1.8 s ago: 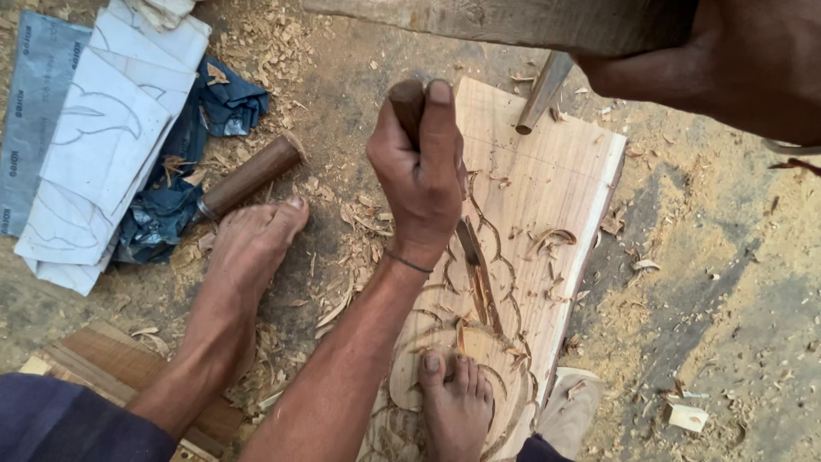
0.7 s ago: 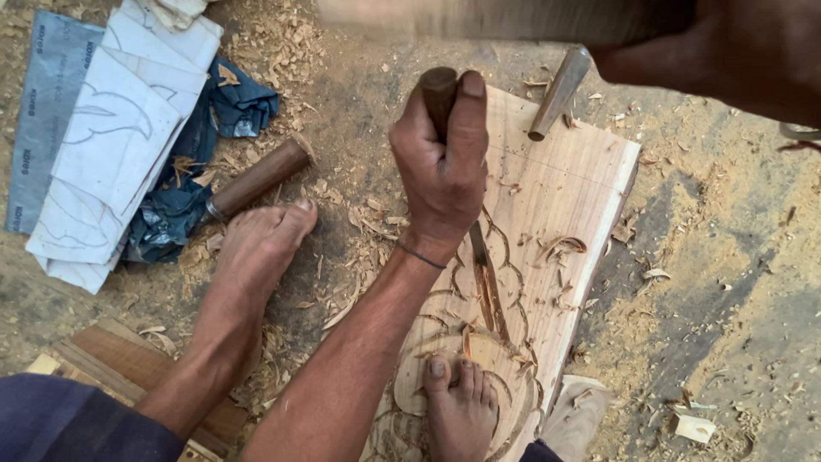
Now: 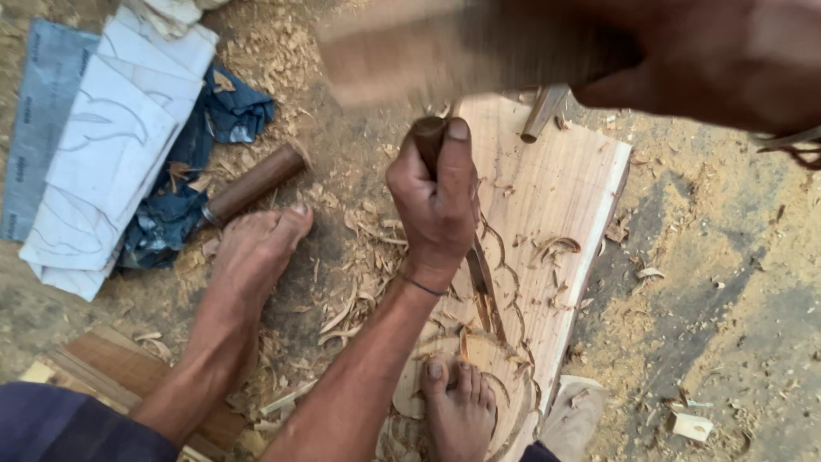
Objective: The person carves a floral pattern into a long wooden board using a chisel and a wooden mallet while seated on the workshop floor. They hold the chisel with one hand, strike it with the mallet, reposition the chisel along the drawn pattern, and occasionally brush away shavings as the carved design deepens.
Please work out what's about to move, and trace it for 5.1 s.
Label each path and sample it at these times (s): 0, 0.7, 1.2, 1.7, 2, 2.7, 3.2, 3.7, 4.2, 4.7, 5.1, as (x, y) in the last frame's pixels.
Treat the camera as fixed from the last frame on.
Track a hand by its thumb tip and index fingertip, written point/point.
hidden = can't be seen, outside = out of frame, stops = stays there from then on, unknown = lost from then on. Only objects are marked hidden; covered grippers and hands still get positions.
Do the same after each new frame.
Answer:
flat chisel with dark wooden handle: (434, 186) (432, 202) (427, 207) (427, 210) (422, 209) (423, 214) (431, 220) (365, 136) (447, 152) (466, 161) (576, 201)
wooden block mallet: (571, 41) (564, 54) (559, 46) (565, 75) (566, 44) (564, 87) (570, 95) (632, 64) (627, 53) (578, 263) (582, 254)
left hand: (455, 123)/(463, 150) (456, 144)/(461, 169) (448, 158)/(460, 176) (452, 159)/(458, 191) (439, 157)/(451, 178) (446, 160)/(450, 191) (451, 169)/(461, 201) (337, 76)/(356, 77) (463, 87)/(463, 94) (496, 123)/(493, 119) (552, 207)/(567, 193)
right hand: (428, 382)/(439, 356) (429, 375)/(453, 358) (422, 376)/(449, 351) (424, 383)/(428, 356) (427, 391)/(431, 362) (424, 379)/(432, 351) (432, 367)/(461, 358) (420, 378)/(425, 352) (410, 356)/(424, 316) (551, 278)/(604, 248) (638, 235)/(648, 192)

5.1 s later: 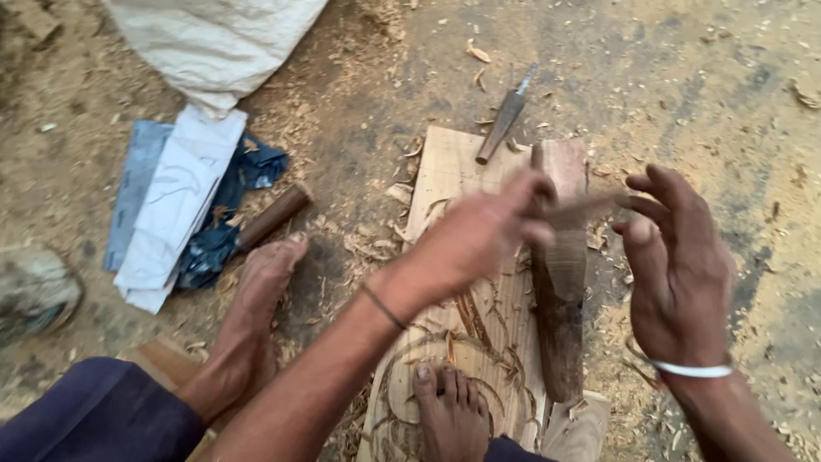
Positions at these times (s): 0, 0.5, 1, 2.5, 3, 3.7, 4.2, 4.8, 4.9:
flat chisel with dark wooden handle: (552, 214) (575, 366) (522, 423) (518, 365) (512, 356) (507, 353) (498, 335) (500, 330) (503, 327)
left hand: (528, 221)/(543, 208) (483, 313)/(479, 287) (488, 401)/(488, 411) (486, 322)/(505, 337) (482, 313)/(500, 331) (474, 295)/(492, 318) (472, 281)/(484, 303) (472, 276)/(483, 296) (473, 271)/(485, 290)
right hand: (613, 240)/(624, 201) (584, 406)/(588, 385) (542, 458)/(543, 422) (543, 412)/(536, 377) (536, 402)/(531, 370) (525, 387)/(517, 355) (517, 370)/(510, 338) (527, 368)/(514, 334) (537, 363)/(519, 333)

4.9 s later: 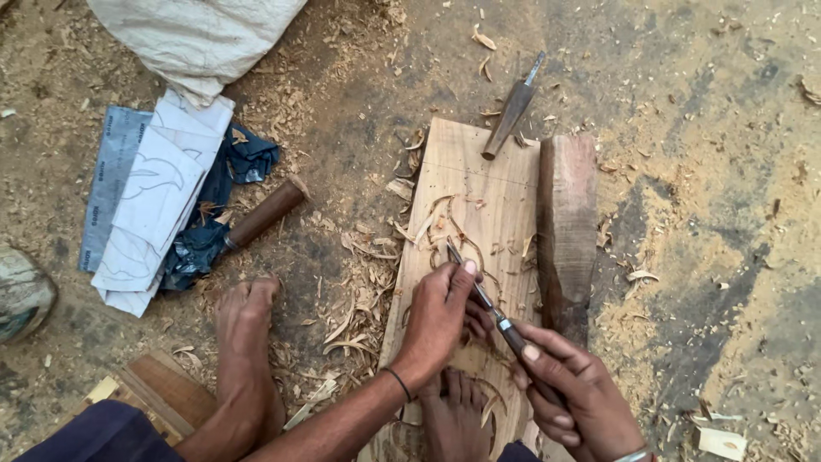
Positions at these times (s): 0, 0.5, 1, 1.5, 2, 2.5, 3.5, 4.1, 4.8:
flat chisel with dark wooden handle: (502, 322) (554, 306) (557, 311) (552, 294) (566, 286) (554, 282) (509, 307) (462, 289) (500, 208)
left hand: (471, 266)/(483, 285) (479, 349)/(495, 296) (492, 393)/(508, 375) (468, 307)/(462, 251) (453, 275)/(432, 215) (406, 258)/(408, 204) (413, 348)/(446, 338) (429, 315)/(483, 323) (523, 226)/(521, 211)
right hand: (536, 358)/(517, 327) (580, 356)/(568, 313) (580, 361)/(570, 318) (572, 339)/(564, 300) (585, 332)/(577, 291) (568, 325)/(562, 285) (503, 335)/(503, 334) (445, 340)/(456, 338) (525, 335)/(567, 329)

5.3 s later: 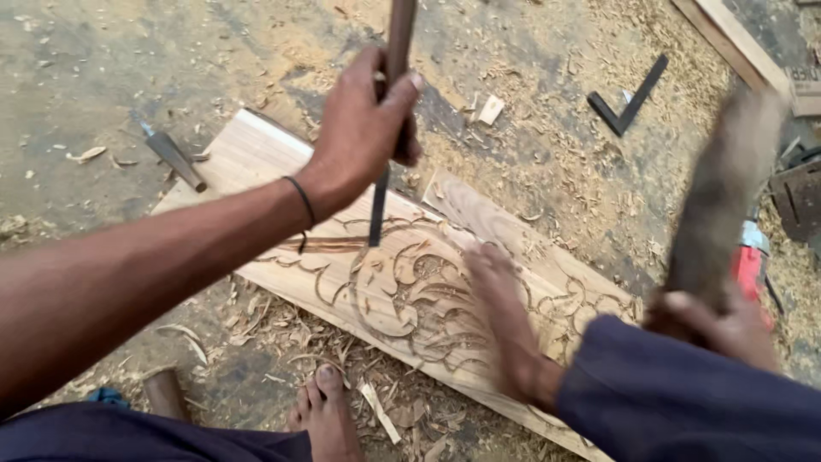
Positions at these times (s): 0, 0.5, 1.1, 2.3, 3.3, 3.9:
flat chisel with dark wooden handle: (390, 122) (336, 148) (354, 204) (380, 182) (400, 189) (409, 192)
wooden block mallet: (712, 225) (646, 138) (483, 160) hidden (390, 117) (430, 113)
left hand: (407, 75)/(397, 78) (347, 95)/(350, 113) (335, 160)/(340, 173) (381, 141)/(379, 158) (399, 150)/(402, 167) (414, 151)/(414, 169)
right hand: (675, 296)/(682, 282) (496, 335)/(494, 332) (483, 376)/(486, 358) (491, 384)/(489, 374) (487, 395)/(481, 382) (485, 398)/(476, 380)

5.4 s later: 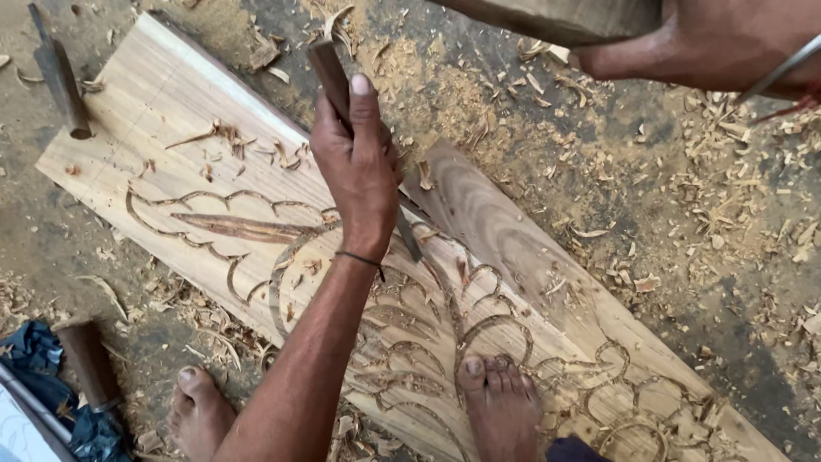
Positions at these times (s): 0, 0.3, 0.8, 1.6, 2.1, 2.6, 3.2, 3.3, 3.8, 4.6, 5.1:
flat chisel with dark wooden handle: (366, 151) (385, 147) (393, 153) (417, 161) (430, 165) (434, 173) (450, 188) (454, 190) (455, 195) (458, 207) (463, 221)
wooden block mallet: (616, 15) hidden hidden hidden (537, 31) (586, 26) (603, 54) (635, 34) (616, 78) (640, 67) (667, 91)
left hand: (358, 88)/(371, 109) (385, 83)/(388, 113) (398, 95)/(403, 118) (429, 105)/(433, 122) (450, 109)/(449, 133) (459, 118)/(461, 137) (481, 135)/(475, 145) (486, 141)/(480, 148) (489, 149)/(480, 155) (489, 162)/(483, 168) (498, 173)/(488, 175)
right hand: (473, 382)/(472, 359) (476, 389)/(473, 363) (476, 387)/(471, 366) (470, 380)/(479, 364) (466, 385)/(470, 362) (460, 373)/(478, 357) (457, 374)/(467, 353) (461, 373)/(469, 356) (464, 376)/(463, 351) (470, 369)/(477, 358) (628, 171)/(614, 85)

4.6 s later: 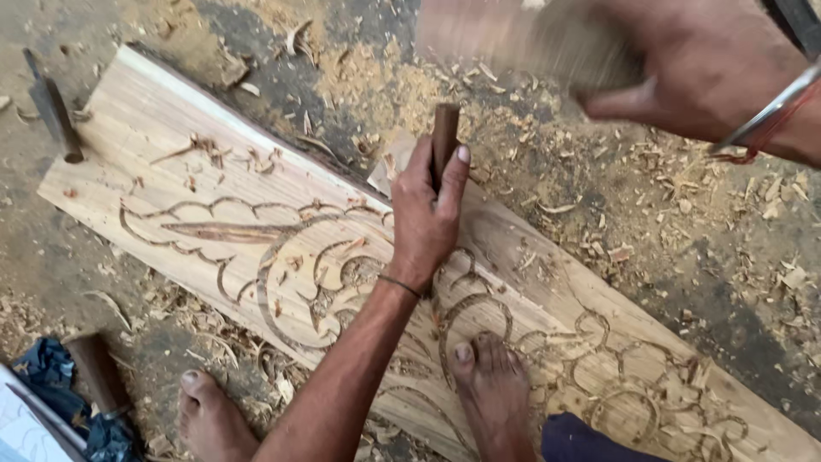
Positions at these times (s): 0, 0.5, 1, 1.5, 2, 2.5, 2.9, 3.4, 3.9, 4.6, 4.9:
flat chisel with dark wooden handle: (436, 199) (441, 211) (412, 197) (435, 204) (445, 213) (450, 217) (453, 221) (455, 227) (466, 240) (474, 247) (472, 247)
wooden block mallet: (609, 51) (619, 67) (617, 105) (597, 76) (608, 80) (608, 104) (628, 90) (623, 124) (625, 151) (635, 158) (643, 155)
left hand: (459, 152)/(457, 159) (469, 162)/(463, 166) (418, 133)/(422, 148) (462, 158)/(457, 156) (470, 166)/(468, 166) (478, 175)/(474, 172) (481, 180)/(477, 177) (490, 183)/(476, 180) (502, 197)/(491, 189) (510, 207)/(494, 193) (506, 207)/(489, 193)
right hand: (475, 363)/(482, 352) (594, 147)/(570, 67) (585, 166)/(608, 66) (555, 126)/(570, 17) (564, 140)/(574, 40) (577, 153)/(568, 56) (582, 142)/(583, 63) (591, 175)/(587, 79) (611, 178)/(611, 96) (626, 197)/(627, 129) (612, 201)/(623, 100)

